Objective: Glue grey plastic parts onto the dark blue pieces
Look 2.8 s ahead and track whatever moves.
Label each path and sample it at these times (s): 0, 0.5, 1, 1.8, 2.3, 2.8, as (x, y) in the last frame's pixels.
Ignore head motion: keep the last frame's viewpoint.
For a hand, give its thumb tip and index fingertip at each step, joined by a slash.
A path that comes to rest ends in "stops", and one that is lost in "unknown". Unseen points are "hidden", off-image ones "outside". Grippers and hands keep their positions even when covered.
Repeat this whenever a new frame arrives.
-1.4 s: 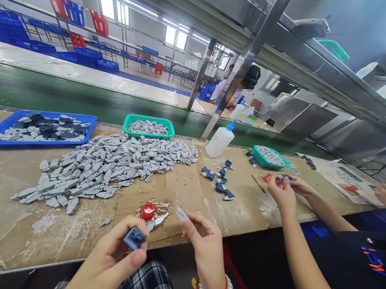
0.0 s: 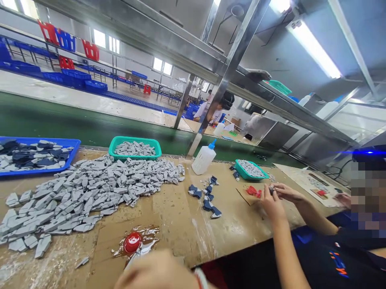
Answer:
small grey plastic part: hidden hidden (183, 219) (159, 250) (148, 252) (162, 248)
dark blue plastic piece: hidden hidden hidden (144, 223) (129, 249) (109, 282)

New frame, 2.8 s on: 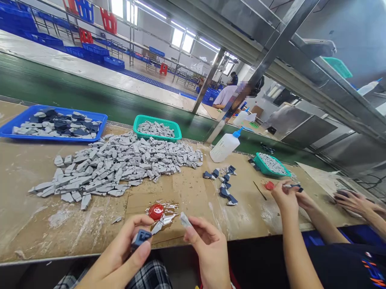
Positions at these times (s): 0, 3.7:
left hand: (152, 239)/(153, 222) (164, 230)/(165, 214)

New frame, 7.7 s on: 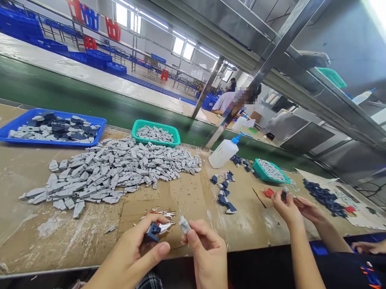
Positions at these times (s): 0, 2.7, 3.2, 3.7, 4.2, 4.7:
small grey plastic part: hidden (206, 251) (168, 229) (172, 228) (149, 261) hidden
dark blue plastic piece: hidden hidden (157, 186) (148, 223) (138, 262) (137, 262)
left hand: (167, 240)/(166, 224) (218, 177)/(218, 173) (167, 198)/(165, 183) unknown
right hand: (186, 232)/(185, 226) (209, 257)/(199, 246) (171, 238)/(169, 232) (175, 234)/(172, 231) (153, 271)/(153, 263) (151, 275)/outside

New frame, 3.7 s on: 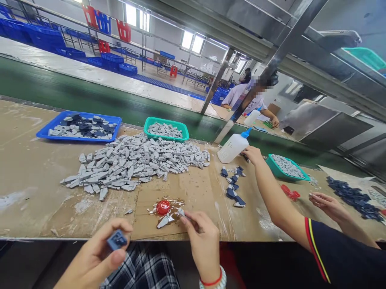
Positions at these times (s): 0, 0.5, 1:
small grey plastic part: (181, 213) (161, 234) hidden
dark blue plastic piece: (160, 204) (152, 235) (151, 235)
right hand: (184, 218)/(181, 216) (165, 242)/(165, 235) (163, 246)/(150, 256)

